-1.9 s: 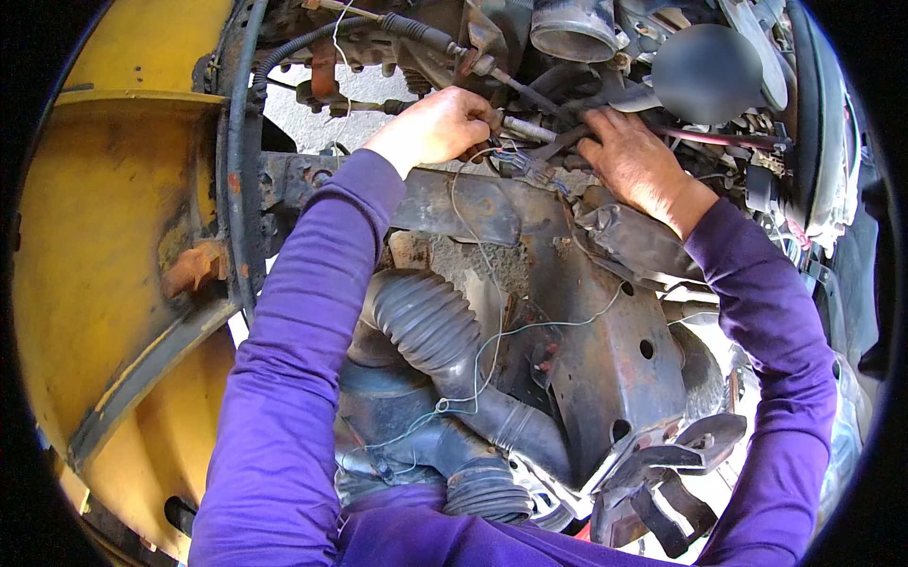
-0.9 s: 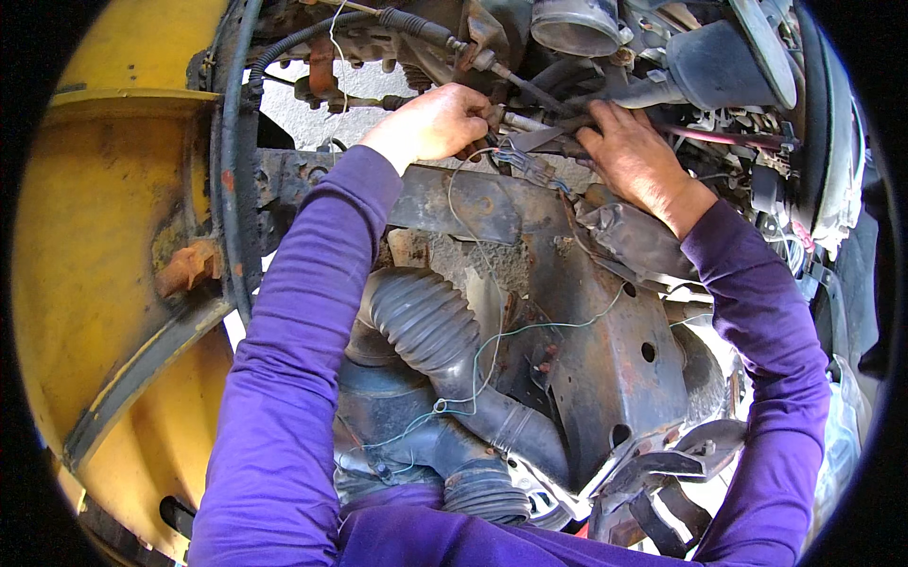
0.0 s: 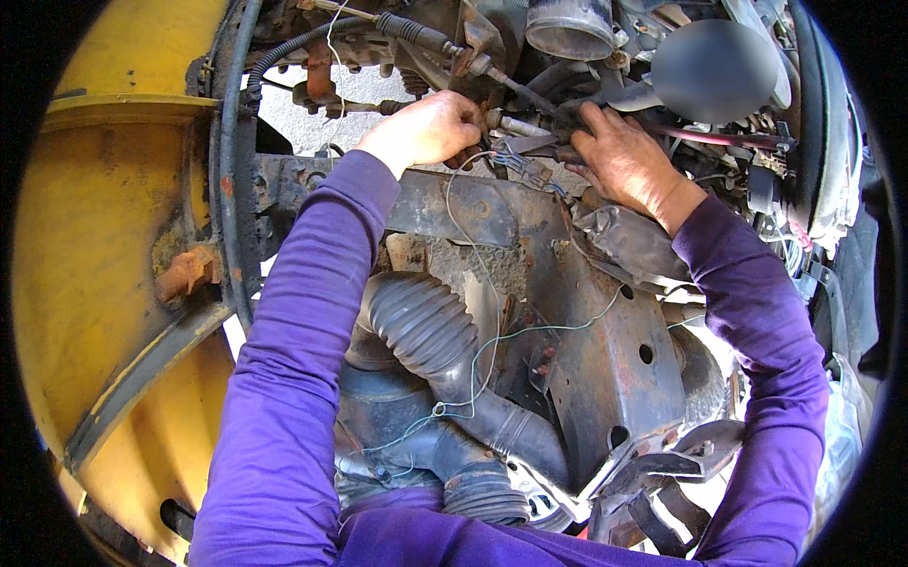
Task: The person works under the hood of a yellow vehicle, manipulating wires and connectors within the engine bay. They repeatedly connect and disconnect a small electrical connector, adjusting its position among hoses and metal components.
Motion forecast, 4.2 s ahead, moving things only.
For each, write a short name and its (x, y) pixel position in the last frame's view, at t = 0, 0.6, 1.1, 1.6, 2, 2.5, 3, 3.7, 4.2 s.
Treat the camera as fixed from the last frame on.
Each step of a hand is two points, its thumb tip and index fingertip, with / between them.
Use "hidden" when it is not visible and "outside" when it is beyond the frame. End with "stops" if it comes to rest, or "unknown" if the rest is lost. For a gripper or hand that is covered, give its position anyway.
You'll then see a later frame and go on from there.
dark-handled metal scissors: (548, 139) (585, 122) (626, 164) (592, 150) (583, 136) (586, 152) (577, 124) (582, 150) (586, 149)
left hand: (475, 136)/(474, 136) (503, 128)/(497, 123) (519, 122)/(501, 112) (519, 139)/(517, 125) (523, 142)/(516, 104) (527, 135)/(523, 124) (524, 136)/(517, 141) (559, 137)/(512, 152) (562, 137)/(515, 151)
right hand: (584, 165)/(581, 141) (634, 156)/(634, 133) (655, 211)/(671, 195) (626, 198)/(637, 179) (636, 188)/(635, 167) (602, 183)/(614, 187) (613, 167)/(624, 144) (592, 176)/(606, 172) (592, 175)/(603, 175)

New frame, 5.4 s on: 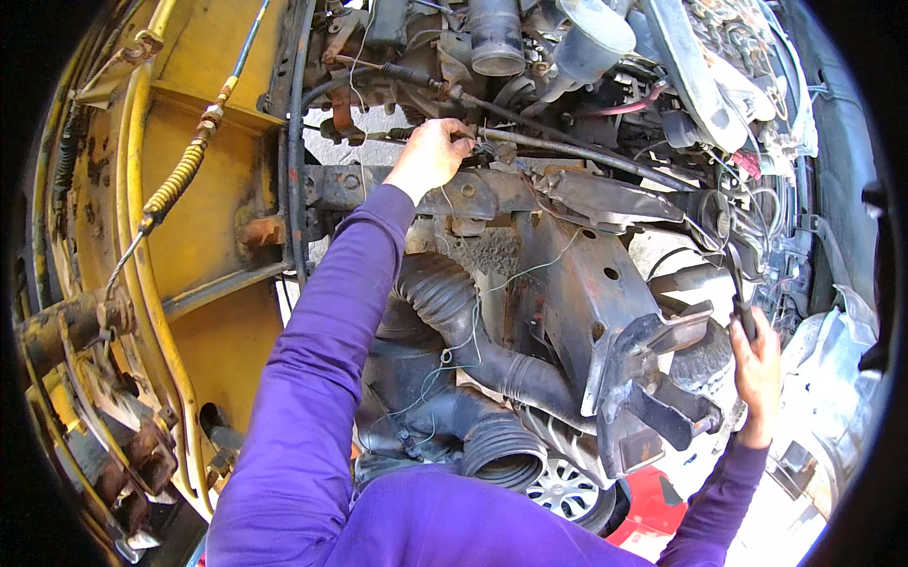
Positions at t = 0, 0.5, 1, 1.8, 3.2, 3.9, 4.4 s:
dark-handled metal scissors: (741, 295) (720, 416) (695, 413) hidden hidden hidden hidden
thin white and green wire: (475, 295) (474, 294) (468, 286) (457, 282) (462, 287) (473, 281) (476, 281)
left hand: (470, 149)/(465, 141) (466, 141)/(460, 140) (439, 120)/(426, 135) (485, 115)/(479, 112) (488, 123)/(490, 124) (493, 139)/(491, 138) (492, 136)/(491, 133)
right hand: (734, 327)/(737, 322) (712, 429)/(714, 430) (683, 420)/(688, 424) (699, 408)/(713, 403) (507, 122)/(500, 114) (515, 134)/(504, 126) (503, 118)/(507, 118)

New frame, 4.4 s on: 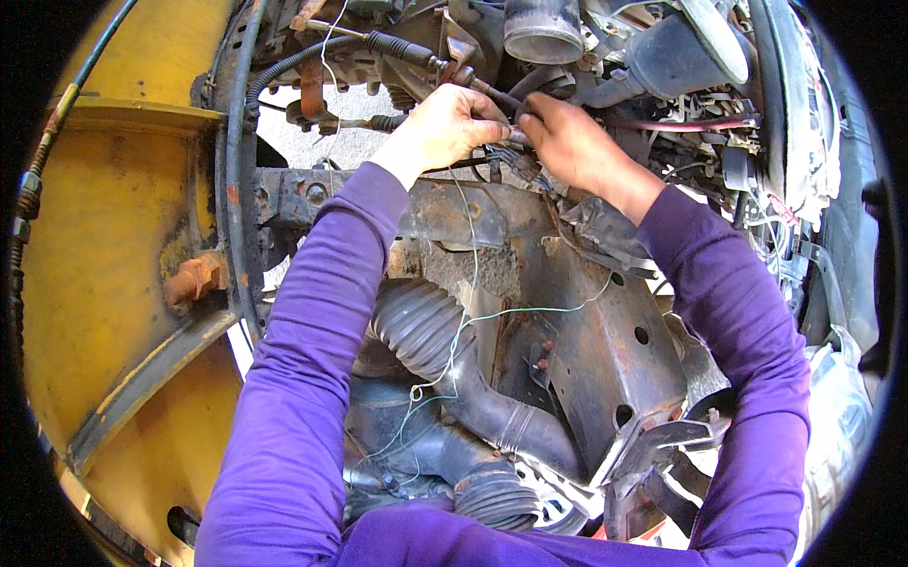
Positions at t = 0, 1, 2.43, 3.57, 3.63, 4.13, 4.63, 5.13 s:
right hand: (523, 116)/(526, 116) (524, 130)/(520, 116) (516, 132)/(517, 135) (506, 140)/(510, 144) (506, 142)/(510, 146) (505, 140)/(509, 141) stops

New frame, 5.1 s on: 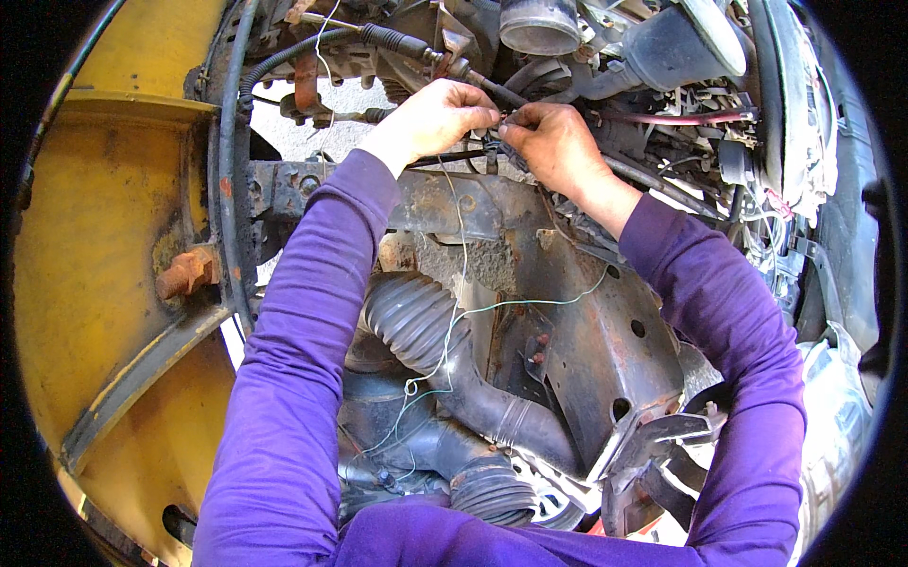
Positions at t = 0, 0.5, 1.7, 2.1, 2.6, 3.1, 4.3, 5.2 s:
thin white and green wire: (455, 318) (456, 317) (460, 319) (471, 315) (466, 312) (481, 309) stops
left hand: (496, 119)/(496, 122) (497, 120)/(497, 121) (505, 124)/(506, 124) (501, 127)/(499, 136) (486, 138)/(496, 129) (481, 153)/(499, 119) (486, 136)/(497, 103) (481, 140)/(490, 110)
right hand: (503, 132)/(509, 131) (502, 133)/(507, 129) (513, 166)/(509, 166) (516, 166)/(506, 164) (515, 153)/(498, 160) (527, 167)/(506, 148) (532, 156)/(505, 154) (529, 146)/(506, 151)

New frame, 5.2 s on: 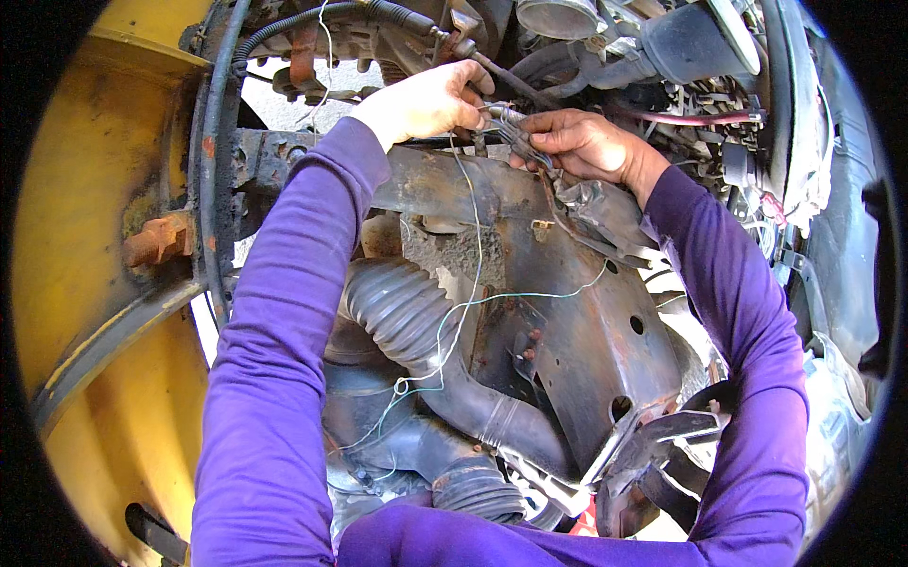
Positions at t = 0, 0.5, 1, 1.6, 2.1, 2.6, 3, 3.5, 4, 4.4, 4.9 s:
left hand: (481, 126)/(492, 97) (484, 122)/(495, 90) (475, 133)/(491, 94) (488, 112)/(492, 114) (485, 111)/(491, 111) (487, 111)/(493, 111) (486, 116)/(495, 115) (496, 115)/(488, 117) (498, 107)/(495, 112) stops
right hand: (531, 134)/(505, 139) (535, 138)/(506, 140) (530, 145)/(508, 146) (504, 123)/(507, 118) (499, 122)/(499, 124) (497, 124)/(497, 126) (498, 119)/(497, 124) (500, 113)/(503, 110) (519, 109)/(514, 116) (536, 102)/(533, 117) (510, 156)/(511, 143)

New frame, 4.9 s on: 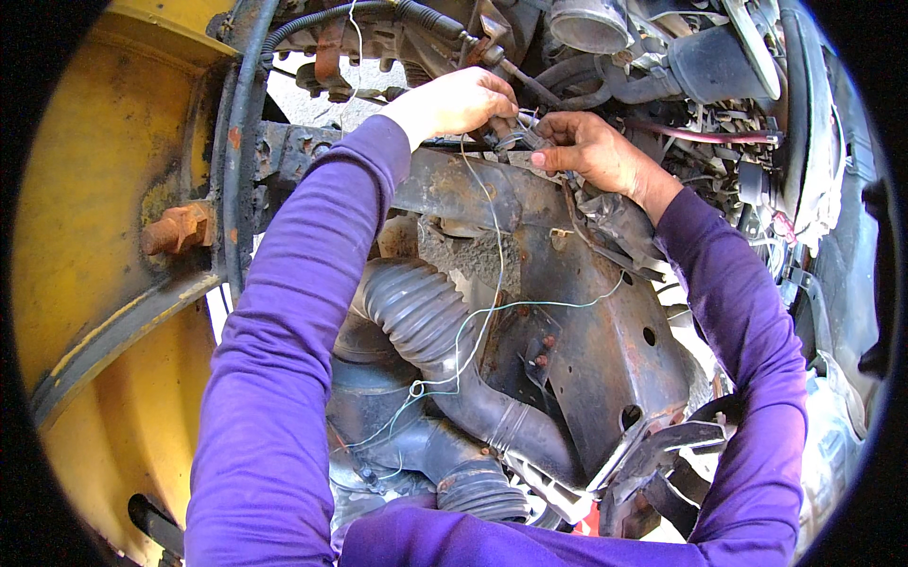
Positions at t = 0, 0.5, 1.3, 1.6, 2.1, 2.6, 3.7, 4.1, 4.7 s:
left hand: (517, 112)/(512, 117) (518, 113)/(515, 117) (504, 133)/(520, 105) stops

